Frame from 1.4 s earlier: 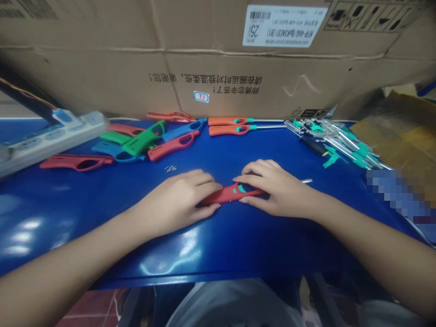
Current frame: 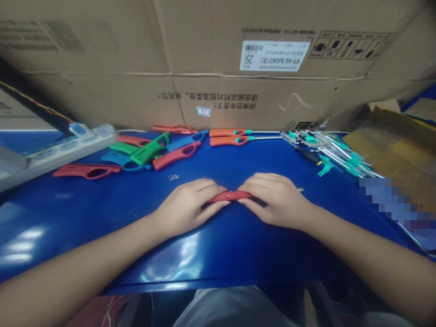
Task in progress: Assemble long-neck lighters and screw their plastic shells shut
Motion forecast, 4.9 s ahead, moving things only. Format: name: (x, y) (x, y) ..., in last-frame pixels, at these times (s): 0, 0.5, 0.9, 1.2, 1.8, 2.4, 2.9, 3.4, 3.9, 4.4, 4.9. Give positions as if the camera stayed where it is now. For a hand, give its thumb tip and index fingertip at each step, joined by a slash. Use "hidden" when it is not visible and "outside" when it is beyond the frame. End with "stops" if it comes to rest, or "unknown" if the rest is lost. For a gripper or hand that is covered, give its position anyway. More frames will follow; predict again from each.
red long-neck lighter: (233, 196) (236, 194) (235, 191) (239, 192) (233, 198) (235, 193) (228, 173) (229, 186) (229, 190) (228, 193) (232, 188)
left hand: (226, 204)/(229, 193) (223, 202)/(229, 193) (224, 198)/(225, 186) (224, 203)/(229, 185) (224, 209)/(226, 195) (219, 201)/(222, 190) (209, 183)/(209, 176) (218, 197)/(217, 196) (222, 200)/(211, 208) (222, 203)/(212, 210) (218, 199)/(220, 189)
right hand: (240, 200)/(239, 195) (238, 200)/(241, 193) (249, 186)/(252, 188) (252, 182)/(257, 193) (241, 202)/(237, 195) (247, 194)/(247, 191) (267, 169)/(263, 164) (253, 185)/(248, 183) (254, 190)/(248, 192) (254, 193)/(248, 196) (252, 189)/(247, 186)

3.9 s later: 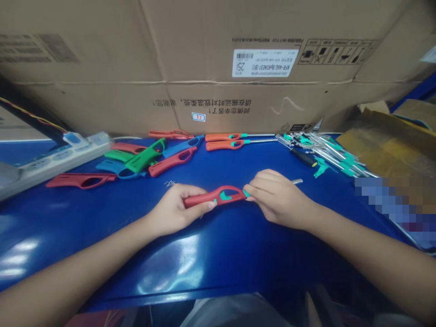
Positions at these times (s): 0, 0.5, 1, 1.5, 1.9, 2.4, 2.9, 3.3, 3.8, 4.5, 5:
red long-neck lighter: (225, 195) (225, 198) (228, 193) (227, 191) (230, 195) (234, 193) (235, 195) (238, 194) (244, 199) (226, 210) (241, 206)
black and yellow screwdriver: (302, 156) (302, 156) (302, 156) (302, 156) (302, 156) (302, 156) (302, 156) (298, 152) (310, 122) (125, 183) (188, 158)
left hand: (219, 206)/(208, 215) (219, 210)/(209, 216) (214, 205)/(217, 195) (215, 198)/(217, 188) (218, 203)/(208, 202) (220, 208)/(218, 192) (218, 206)/(221, 190) (214, 205)/(217, 193) (220, 211)/(223, 196) (215, 222)/(225, 214) (222, 224)/(232, 207)
right hand: (250, 195)/(244, 197) (251, 198)/(245, 201) (248, 194)/(244, 191) (249, 190)/(249, 188) (246, 195)/(247, 194) (249, 187)/(254, 194) (246, 190)/(251, 191) (292, 158)/(296, 152) (303, 122)/(301, 122) (164, 177)/(167, 174) (222, 133)/(216, 145)

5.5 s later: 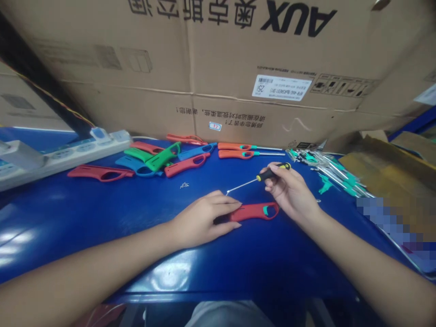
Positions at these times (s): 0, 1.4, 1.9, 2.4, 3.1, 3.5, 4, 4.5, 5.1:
black and yellow screwdriver: (266, 174) (268, 181) (280, 188) (254, 171) (270, 174) (263, 179) (263, 180) (258, 183) (260, 180)
small silver screw: (228, 193) (236, 209) (239, 217) (237, 219) (235, 212) (236, 214) (239, 211) (238, 211) hidden
left hand: (240, 226)/(246, 208) (238, 213)/(237, 214) (239, 220)/(240, 222) (240, 222)/(239, 224) (239, 219)/(239, 215) (239, 219)/(241, 219) (237, 227)/(241, 202) (236, 224)/(243, 210) (237, 224)/(244, 210)
right hand: (269, 164)/(270, 167) (269, 165)/(271, 172) (275, 181)/(280, 177) (243, 193)/(247, 149) (248, 199)/(273, 151) (245, 203)/(269, 157) (249, 197)/(267, 160) (245, 199)/(260, 164) (244, 196)/(256, 164)

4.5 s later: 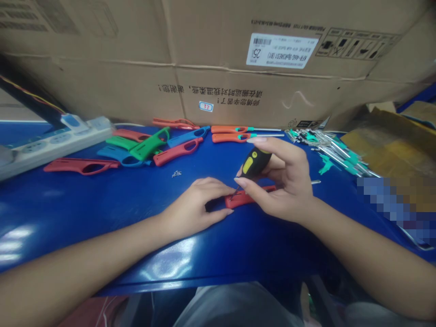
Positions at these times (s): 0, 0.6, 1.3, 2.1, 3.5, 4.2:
red long-neck lighter: (249, 196) (247, 197) (267, 189) stops
black and yellow screwdriver: (251, 166) (252, 163) (288, 160) (278, 157) (277, 160) (279, 163)
left hand: (232, 211)/(239, 196) (233, 211)/(240, 196) (251, 202)/(259, 187) (252, 203)/(264, 191) stops
right hand: (239, 185)/(254, 142) (238, 182)/(249, 143) (268, 170)/(272, 145) (282, 163)/(268, 127) (280, 166)/(272, 128) (290, 163)/(272, 140)

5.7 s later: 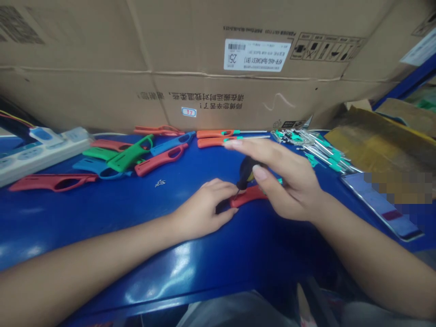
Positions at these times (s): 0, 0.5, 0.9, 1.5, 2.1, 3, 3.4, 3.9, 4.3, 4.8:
red long-neck lighter: (253, 193) (253, 194) (254, 193) (252, 194) (248, 196) (244, 199) (249, 196) (243, 198) (248, 196) (250, 196)
black and yellow screwdriver: (247, 173) (250, 174) (254, 170) (247, 174) (251, 179) (249, 186) (255, 171) (255, 178) (256, 175) (255, 171)
right hand: (253, 176)/(229, 156) (252, 176)/(234, 157) (255, 171)/(239, 149) (257, 179)/(230, 159) (248, 183)/(233, 165) (245, 191)/(234, 177) (247, 180)/(235, 160) (242, 186)/(233, 166) (249, 180)/(232, 152) (258, 177)/(232, 150)

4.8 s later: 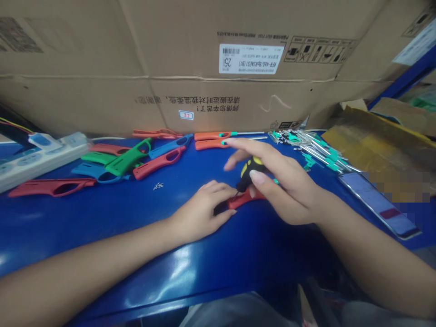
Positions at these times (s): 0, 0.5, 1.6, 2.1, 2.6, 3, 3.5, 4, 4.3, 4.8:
red long-neck lighter: (247, 197) (247, 198) (234, 176) (215, 136) (217, 134) (218, 133) stops
black and yellow screwdriver: (249, 174) (258, 175) (290, 155) (290, 157) hidden hidden hidden hidden hidden hidden
blue plastic shell half: (170, 145) (170, 145) (170, 145) (170, 145) (170, 145) (170, 145) (170, 145) (169, 140) (168, 139) (154, 121)
left hand: (236, 211)/(243, 200) (236, 211)/(243, 197) (214, 178)/(227, 162) (201, 140)/(208, 130) unknown
right hand: (251, 180)/(226, 153) (240, 182)/(234, 164) (286, 154)/(292, 161) (286, 153)/(290, 157) (281, 148)/(285, 154) (278, 148)/(285, 155) (282, 145)/(279, 142) (257, 166)/(251, 163) (256, 164)/(251, 163) (253, 163)/(246, 156)

